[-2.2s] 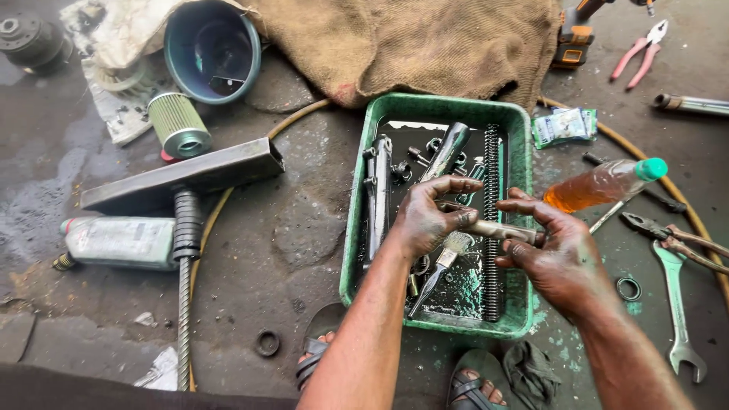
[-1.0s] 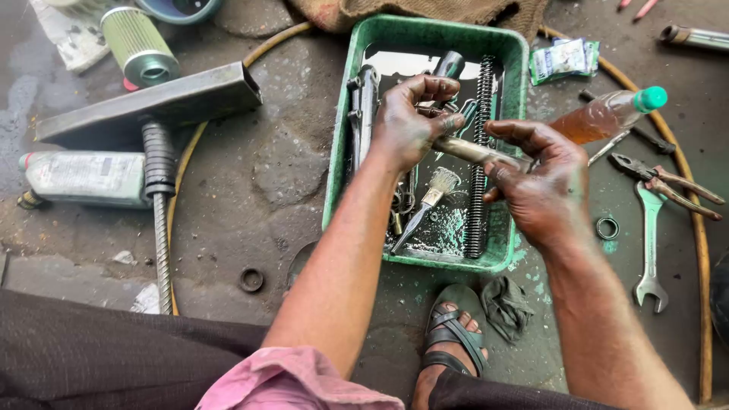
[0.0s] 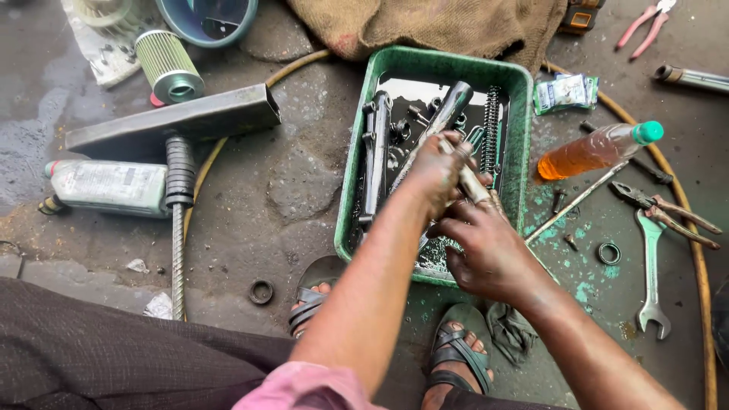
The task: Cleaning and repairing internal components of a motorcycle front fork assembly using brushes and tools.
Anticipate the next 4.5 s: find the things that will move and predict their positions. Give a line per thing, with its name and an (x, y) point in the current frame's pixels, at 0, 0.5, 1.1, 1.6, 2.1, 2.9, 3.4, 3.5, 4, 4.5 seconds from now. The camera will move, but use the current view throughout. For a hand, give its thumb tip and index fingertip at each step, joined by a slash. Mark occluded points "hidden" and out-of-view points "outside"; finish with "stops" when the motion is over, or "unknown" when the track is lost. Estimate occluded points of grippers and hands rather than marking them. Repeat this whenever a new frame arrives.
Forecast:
short metal damper tube: (467, 179) (460, 166) (462, 167) (448, 180) (484, 158) (488, 150) (453, 178) (452, 178) (429, 192) (413, 170)
left hand: (461, 139)/(455, 131) (457, 133)/(447, 131) (464, 136)/(454, 124) (431, 129)/(438, 128) (490, 174)/(501, 148) (510, 167)/(486, 130) (466, 161)/(457, 162) (459, 165)/(451, 155) (452, 189)/(426, 186) (434, 182)/(389, 151)
right hand: (456, 251)/(432, 232) (460, 245)/(434, 228) (463, 250)/(444, 243) (440, 266)/(428, 262) (508, 193)/(501, 169) (523, 171)/(516, 166) (448, 244)/(451, 243) (448, 246)/(447, 242) (423, 248)/(417, 239) (420, 257)/(411, 254)

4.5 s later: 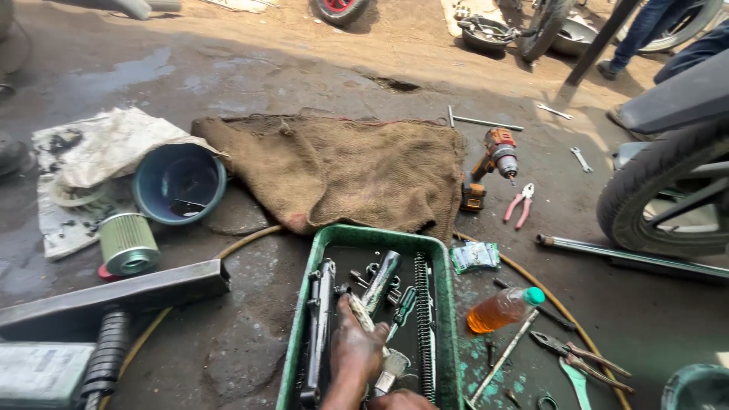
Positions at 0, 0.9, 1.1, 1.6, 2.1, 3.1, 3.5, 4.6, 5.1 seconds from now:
short metal damper tube: (364, 321) (458, 320) (481, 320) (521, 341) (502, 315) (452, 326) (499, 322) (516, 308) (502, 272)
left hand: (384, 332)/(342, 304) (427, 335)/(422, 315) (421, 324)/(405, 301) (434, 345)/(427, 317) (423, 324)/(414, 296) (406, 355)/(410, 323) (434, 361)/(445, 338) (408, 309)/(410, 310) (421, 306)/(426, 314)
right hand: outside (446, 339)/(440, 326) (447, 338)/(442, 327) (466, 345)/(465, 317) (485, 318)/(484, 305) outside/(419, 402) (442, 384)/(443, 367) outside/(696, 409) (665, 406)/(669, 399)

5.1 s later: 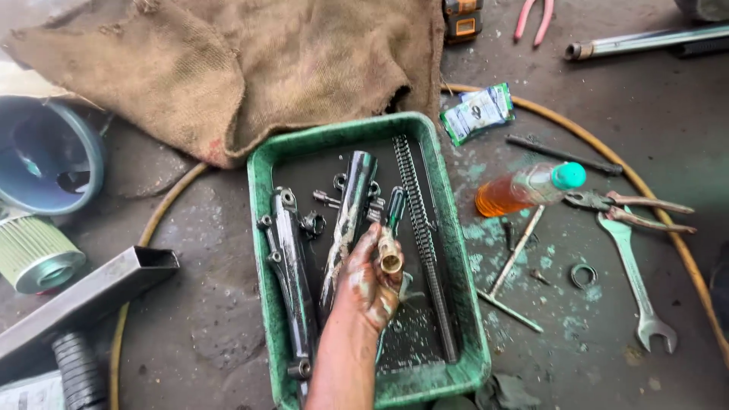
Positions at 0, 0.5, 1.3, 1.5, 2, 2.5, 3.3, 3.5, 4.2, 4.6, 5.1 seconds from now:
short metal damper tube: (388, 251) (396, 259) (374, 323) (368, 341) stops
short metal damper tube: hidden hidden (461, 288) (391, 297) (347, 281) (349, 272) (352, 294) (342, 289) (337, 276) (354, 279) (354, 283)
paintbrush with dark handle: (378, 321) (378, 321) (378, 321) (378, 321) (385, 322) (401, 317) (432, 308) (451, 282) (450, 293) (428, 299) (405, 293)
left hand: (373, 225)/(383, 232) (379, 221)/(393, 224) (389, 269)/(374, 251) (375, 252)/(378, 233) (324, 237)/(347, 222) (331, 228)/(351, 220) (344, 233)/(362, 232) (334, 236)/(347, 226) (340, 243)/(337, 222) (339, 242)/(355, 230) (357, 256)/(350, 231)

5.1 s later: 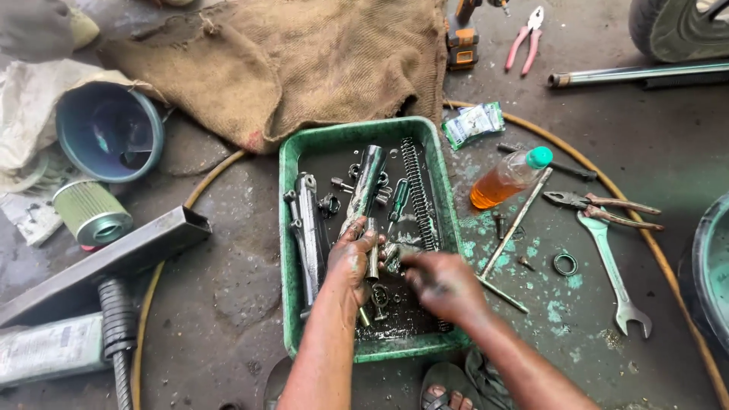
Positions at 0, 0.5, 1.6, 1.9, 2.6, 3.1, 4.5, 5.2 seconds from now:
short metal damper tube: (371, 251) (380, 241) (375, 249) (369, 233) (368, 240) (368, 242) (383, 236) (385, 241)
paintbrush with dark handle: (412, 264) (429, 246) (439, 232) (411, 251) (429, 261) (398, 276) (367, 342) (367, 342)
left hand: (373, 236)/(367, 219) (389, 261)/(383, 233) (364, 227)/(375, 224) (380, 226)/(357, 205) (372, 219)/(357, 209) (361, 217)/(352, 207) (378, 219)/(362, 213) (381, 221)/(367, 218)
right hand: (410, 271)/(405, 259) (424, 241)/(416, 230) (426, 237)/(423, 228) (419, 258)/(414, 245) (434, 259)/(429, 245) (413, 276)/(407, 264) (403, 294)/(383, 280) (416, 314)/(396, 304)

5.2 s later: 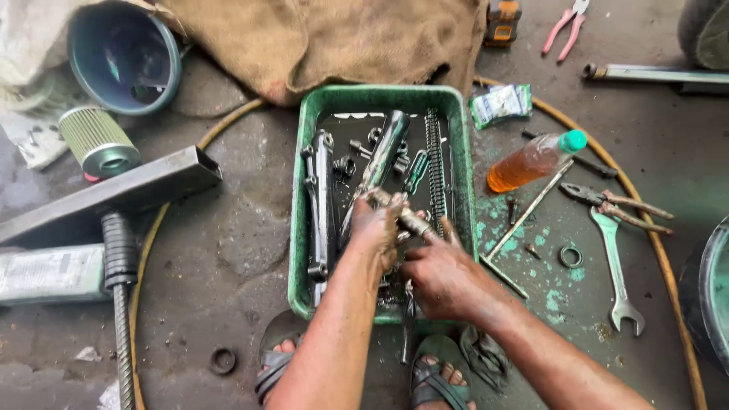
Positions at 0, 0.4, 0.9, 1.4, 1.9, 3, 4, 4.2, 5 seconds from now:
short metal damper tube: (403, 214) (403, 218) (402, 210) (397, 200) (410, 206) (381, 217) (381, 205) (378, 210) (375, 204)
paintbrush with dark handle: (408, 313) (408, 313) (408, 313) (408, 313) (408, 313) (408, 313) (477, 220) stops
left hand: (402, 193)/(385, 189) (401, 199)/(384, 193) (399, 193)/(383, 184) (388, 184)/(387, 181) (421, 188)/(391, 176) (385, 203)/(357, 191) (400, 187)/(383, 178) (389, 188)/(373, 179) (376, 175)/(364, 178)
right hand: (426, 292)/(406, 279) (413, 302)/(397, 293) (407, 299)/(390, 292) (453, 239)/(451, 226) (411, 286)/(412, 284) (418, 308)/(405, 296) (448, 238)/(445, 227) (445, 237)/(440, 226) (445, 237)/(435, 220)

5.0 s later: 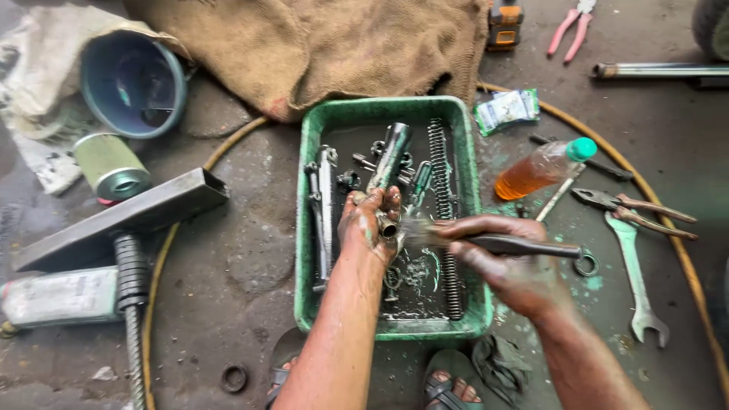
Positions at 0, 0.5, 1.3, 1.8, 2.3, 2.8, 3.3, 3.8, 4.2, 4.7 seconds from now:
short metal damper tube: (382, 220) (377, 217) (400, 220) (399, 211) (399, 197) (372, 193) (372, 211) stops
paintbrush with dark handle: (478, 240) (384, 292) (384, 292) (384, 292) (384, 292) (384, 292) (395, 292) (442, 230) (435, 246) (445, 246)
left hand: (381, 191)/(370, 194) (380, 198)/(373, 199) (390, 193)/(387, 192) (395, 201)/(376, 180) (404, 191)/(400, 176) (383, 191)/(368, 180) (378, 185)/(375, 181) (382, 192)/(374, 186) (375, 186)/(366, 190) (367, 185)/(365, 185)
right hand: (451, 251)/(441, 235) (444, 275)/(407, 243) (412, 275)/(388, 246) (410, 307)/(412, 299) (444, 238)/(453, 242) (415, 274)/(426, 268) (412, 282)/(389, 253) (422, 237)/(429, 218) (422, 249)/(422, 235) (421, 248)/(411, 236)

